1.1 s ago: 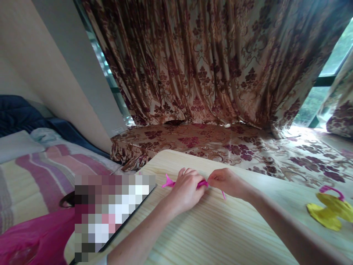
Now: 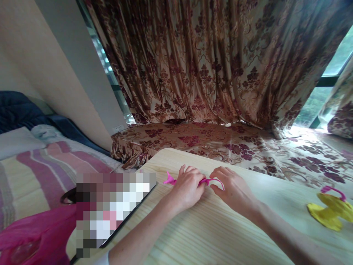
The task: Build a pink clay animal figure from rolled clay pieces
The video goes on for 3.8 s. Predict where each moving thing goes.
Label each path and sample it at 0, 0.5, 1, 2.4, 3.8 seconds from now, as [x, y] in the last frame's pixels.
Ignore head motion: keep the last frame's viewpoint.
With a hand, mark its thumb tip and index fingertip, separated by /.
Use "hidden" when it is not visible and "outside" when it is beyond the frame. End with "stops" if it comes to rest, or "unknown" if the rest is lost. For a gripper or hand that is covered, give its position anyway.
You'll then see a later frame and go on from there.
pink clay animal figure: [192, 181] [191, 181] [192, 182] [183, 187] [172, 199]
left hand: [206, 182]/[208, 185] [206, 183]/[206, 188] [208, 183]/[207, 187] [188, 261]/[192, 241] [160, 220]/[176, 222]
right hand: [214, 184]/[210, 180] [210, 185]/[208, 185] [212, 179]/[209, 182] [190, 189]/[186, 185] [183, 205]/[178, 202]

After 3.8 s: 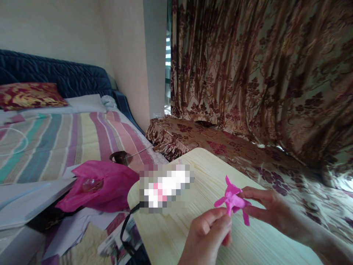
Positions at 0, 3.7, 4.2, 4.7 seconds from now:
pink clay animal figure: [234, 200] [217, 161] [208, 151] [218, 183]
right hand: [244, 210]/[235, 205] [234, 166]/[228, 166] [224, 155]/[218, 156] [235, 184]/[228, 184]

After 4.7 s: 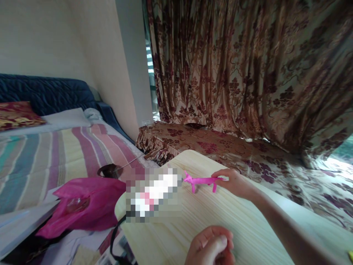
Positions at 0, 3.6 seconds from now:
left hand: [228, 235]/[229, 238] [230, 247]/[234, 253]
right hand: [217, 180]/[211, 180] [220, 176]/[215, 170]

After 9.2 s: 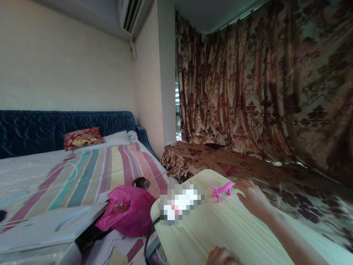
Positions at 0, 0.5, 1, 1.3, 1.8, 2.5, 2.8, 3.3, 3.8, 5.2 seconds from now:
right hand: [242, 194]/[233, 190] [225, 188]/[224, 192] [226, 191]/[229, 192] [245, 204]/[242, 197] [238, 202]/[234, 198] [235, 191]/[231, 191] [226, 197]/[222, 194] [231, 200]/[227, 201] [230, 200]/[226, 202] [244, 214]/[240, 209]

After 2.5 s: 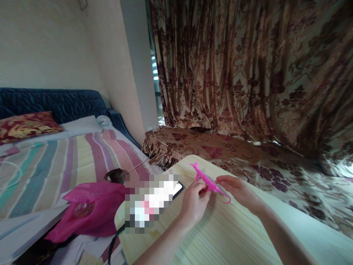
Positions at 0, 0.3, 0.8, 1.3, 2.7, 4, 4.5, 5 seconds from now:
left hand: [209, 190]/[212, 191] [208, 189]/[212, 188] [209, 191]/[213, 192] [210, 193]/[212, 194] [215, 196]/[222, 193] [218, 195]/[224, 192] stops
right hand: [221, 183]/[215, 182] [210, 191]/[205, 186] [216, 191]/[211, 193] [214, 192]/[210, 194] [229, 207]/[225, 201] [241, 210]/[236, 209] [242, 210]/[235, 208] [245, 211]/[236, 206]

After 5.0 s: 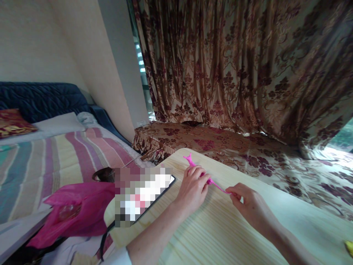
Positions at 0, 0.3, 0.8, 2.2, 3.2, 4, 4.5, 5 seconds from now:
pink clay animal figure: [200, 173] [200, 173] [200, 173] [224, 236] [212, 263] [219, 251] outside outside
left hand: [208, 184]/[213, 180] [208, 184]/[213, 181] [207, 185]/[214, 178] outside outside outside outside outside
right hand: [233, 196]/[225, 192] [233, 196]/[228, 198] [234, 199]/[226, 194] [239, 248]/[240, 239] [268, 263]/[266, 243] outside/[273, 259] outside/[270, 260] outside/[267, 257]

